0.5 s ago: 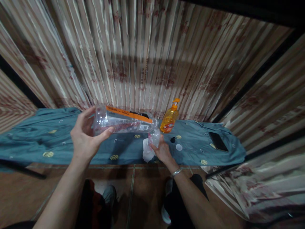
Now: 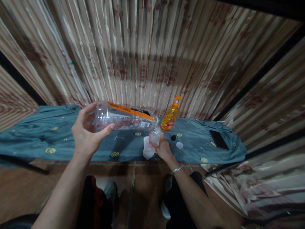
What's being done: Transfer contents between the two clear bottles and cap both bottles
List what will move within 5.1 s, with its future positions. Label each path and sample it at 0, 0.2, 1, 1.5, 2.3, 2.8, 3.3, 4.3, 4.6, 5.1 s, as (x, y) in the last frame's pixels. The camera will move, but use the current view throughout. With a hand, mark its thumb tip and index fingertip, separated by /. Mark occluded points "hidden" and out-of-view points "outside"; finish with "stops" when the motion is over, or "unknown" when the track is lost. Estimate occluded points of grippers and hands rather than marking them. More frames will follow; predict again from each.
left hand: (116, 125)/(98, 104) (116, 125)/(98, 104) (118, 125)/(98, 103) (118, 124)/(99, 102) (119, 124)/(99, 101) (119, 124)/(100, 101) (119, 123)/(100, 100) (121, 123)/(102, 98) stops

